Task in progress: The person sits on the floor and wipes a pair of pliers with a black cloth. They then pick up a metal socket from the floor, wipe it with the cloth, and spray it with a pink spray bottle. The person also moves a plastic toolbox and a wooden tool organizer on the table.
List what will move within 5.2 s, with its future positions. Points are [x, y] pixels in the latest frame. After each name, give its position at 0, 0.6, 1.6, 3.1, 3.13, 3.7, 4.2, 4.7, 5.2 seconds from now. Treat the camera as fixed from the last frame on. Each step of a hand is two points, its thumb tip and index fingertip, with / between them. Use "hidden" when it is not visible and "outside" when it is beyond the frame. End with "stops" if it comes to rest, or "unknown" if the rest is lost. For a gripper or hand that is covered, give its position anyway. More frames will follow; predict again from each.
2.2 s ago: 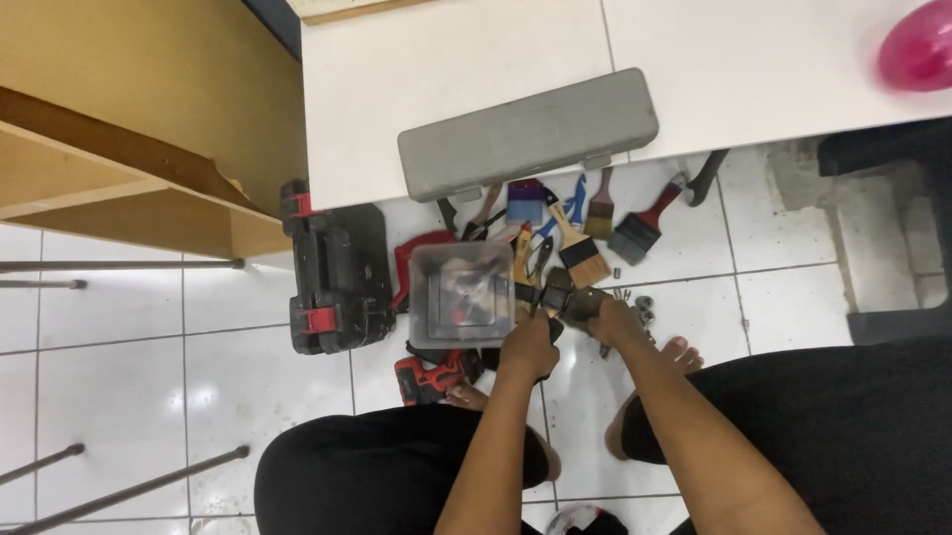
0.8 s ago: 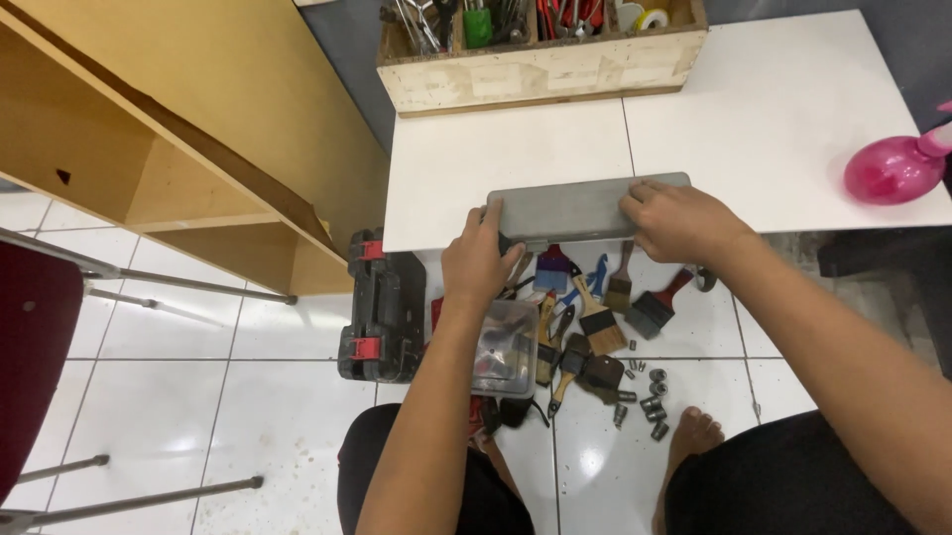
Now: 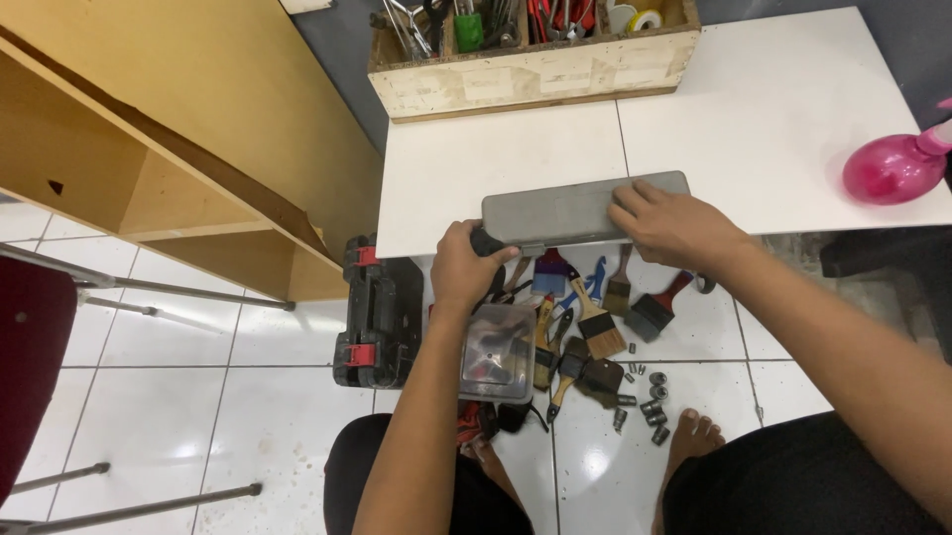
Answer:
gray plastic socket case: [583, 211] [585, 215] [589, 196] [590, 189] [590, 189] [587, 210] [589, 213] [589, 191] [586, 186]
black cloth: [485, 245] [480, 249] [482, 254] [492, 241] [492, 243] [487, 240] [489, 240] [480, 232] [495, 266]
metal socket: [657, 379] [657, 379] [657, 379] [657, 379] [657, 379] [655, 378] [640, 373] [556, 314] [556, 283]
left hand: [515, 252]/[479, 225] [510, 239]/[479, 228] [501, 236]/[485, 244] [511, 239]/[490, 214] [511, 240]/[490, 215] [509, 240]/[486, 207] [512, 240]/[493, 213] [505, 222]/[491, 205] [476, 211]/[511, 198]
right hand: [643, 237]/[612, 204] [647, 228]/[640, 211] [649, 220]/[662, 163] [601, 334]/[624, 348] [599, 337]/[619, 350] [647, 388]/[667, 400] [628, 369]/[633, 375] [559, 334]/[547, 317] [555, 308]/[545, 271]

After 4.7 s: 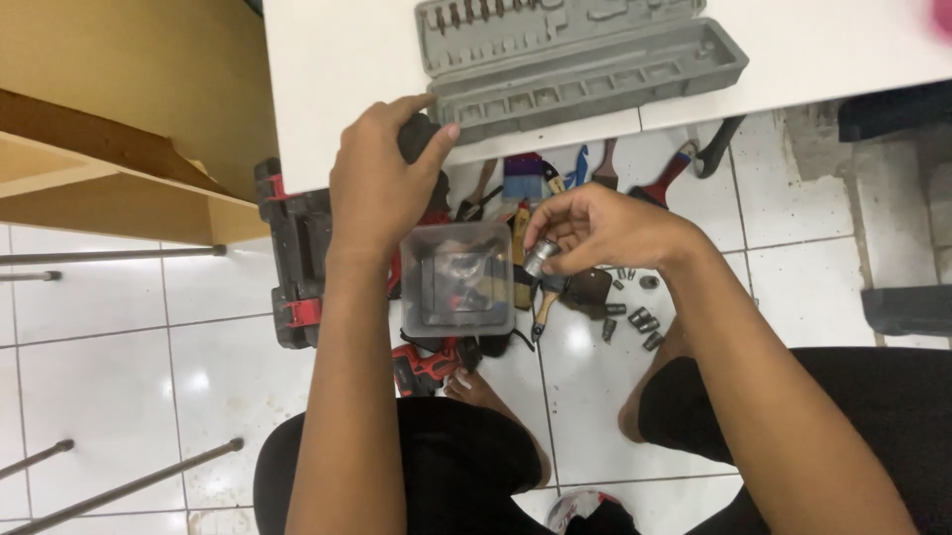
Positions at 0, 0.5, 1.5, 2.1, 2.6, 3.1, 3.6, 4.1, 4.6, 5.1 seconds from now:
black cloth: [421, 146] [443, 211] [514, 264] [545, 308] [539, 307] [553, 331] [537, 330] [536, 329] [546, 313] [574, 304]
metal socket: [540, 259] [549, 239] [615, 267] [614, 262] [608, 260] [602, 281] [589, 288] [588, 292] [600, 248] [569, 268]
left hand: [454, 126]/[431, 99] [392, 125]/[454, 91] [511, 252]/[451, 193] [579, 317]/[593, 262] [568, 331]/[595, 256] [565, 303]/[589, 273] [542, 284]/[568, 282] [538, 285]/[571, 295] [509, 266]/[537, 242] [609, 294]/[586, 275]
right hand: [544, 275]/[526, 253] [542, 277]/[521, 216] [608, 292]/[607, 239] [589, 286]/[587, 225] [590, 268]/[594, 225] [590, 273]/[579, 267] [581, 312]/[579, 266] [574, 305]/[579, 266] [604, 258]/[599, 241] [574, 290]/[585, 241]

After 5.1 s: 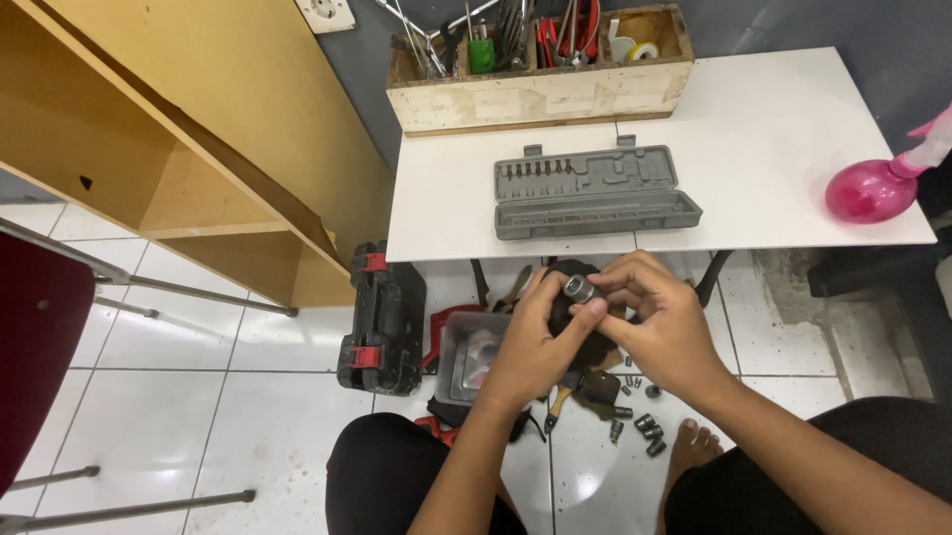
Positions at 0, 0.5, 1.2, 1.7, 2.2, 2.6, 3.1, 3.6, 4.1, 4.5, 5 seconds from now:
black cloth: [580, 315] [580, 313] [585, 307] [577, 318] [587, 335] [575, 327] [595, 350] [597, 336] [593, 345] [597, 333] [588, 310]
metal socket: [579, 288] [536, 288] [544, 277] [543, 275] [553, 278] [549, 278] [554, 279] [566, 271] [567, 278] [553, 283] [558, 278]
left hand: [600, 303]/[589, 303] [515, 264]/[554, 291] [514, 253]/[540, 271] [539, 268]/[566, 272] [547, 275]/[570, 259] [544, 271]/[566, 260] [548, 274]/[574, 245] [571, 278]/[561, 250] [581, 284]/[571, 253] [568, 285]/[553, 278] [554, 266]/[569, 264]
right hand: [581, 312]/[590, 284] [609, 254]/[571, 260] [590, 284]/[577, 274] [569, 316]/[563, 299] [574, 311]/[548, 285] [594, 300]/[580, 303] [577, 313]/[559, 295] [598, 291]/[580, 292] [597, 287]/[576, 294] [568, 301]/[549, 310] [592, 306]/[575, 300]

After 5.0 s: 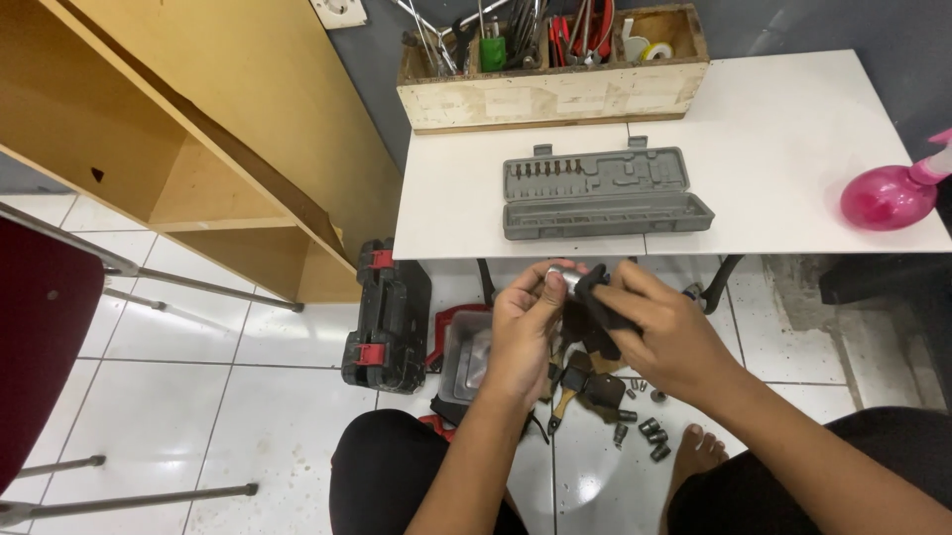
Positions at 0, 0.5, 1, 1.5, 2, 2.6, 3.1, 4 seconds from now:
black cloth: [597, 312] [621, 301] [579, 304] [603, 341] [592, 315] [609, 306] [825, 192] [750, 194]
metal socket: [567, 279] [546, 276] [558, 285] hidden hidden [576, 300] stops
left hand: [563, 267]/[579, 265] [579, 285]/[560, 253] [572, 298]/[576, 266] [575, 306]/[584, 276] [577, 325]/[583, 294] [595, 312]/[603, 292] [581, 298]/[589, 296] [590, 306]/[585, 295]
right hand: [601, 308]/[584, 301] [624, 283]/[600, 268] [599, 303]/[572, 286] [575, 309]/[563, 303] [585, 314]/[567, 314] [594, 301]/[588, 318] [880, 94]/[877, 110] [845, 120]/[827, 98]

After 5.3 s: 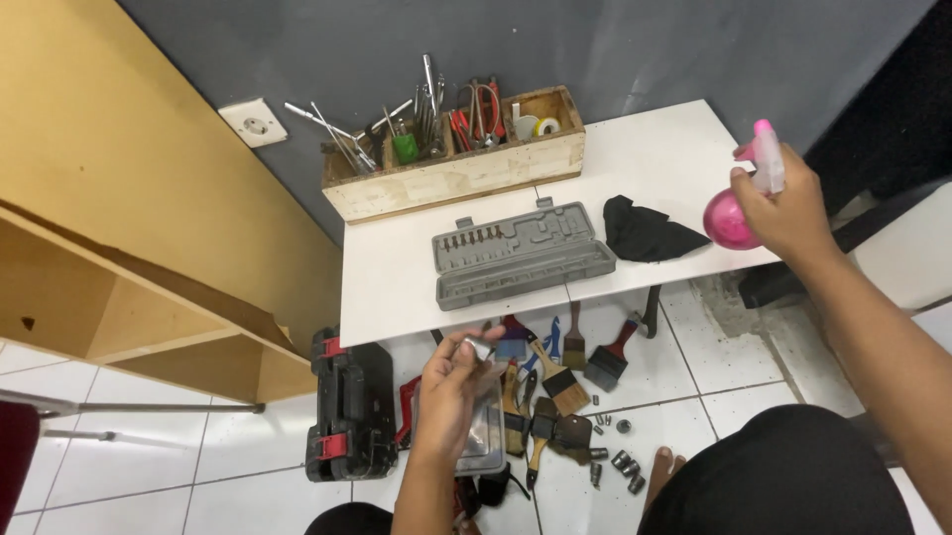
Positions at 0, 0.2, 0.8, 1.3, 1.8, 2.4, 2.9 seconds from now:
metal socket: [478, 349] [467, 351] [463, 349] [469, 346] [468, 349] [455, 345] [465, 360]
pink spray bottle: [742, 204] [681, 273] [515, 490] [501, 486] [495, 478] [507, 466] [513, 466]
left hand: [472, 341]/[486, 337] [437, 341]/[454, 330] [443, 345]/[456, 335] [451, 342]/[467, 332] [450, 343]/[468, 336] [477, 355]/[456, 327] [476, 370]/[470, 344]
right hand: [741, 173]/[736, 164] [685, 225]/[660, 203] [524, 433]/[508, 432] [508, 435]/[500, 441] [508, 428]/[497, 429] [523, 415]/[508, 415] [525, 418]/[515, 421]

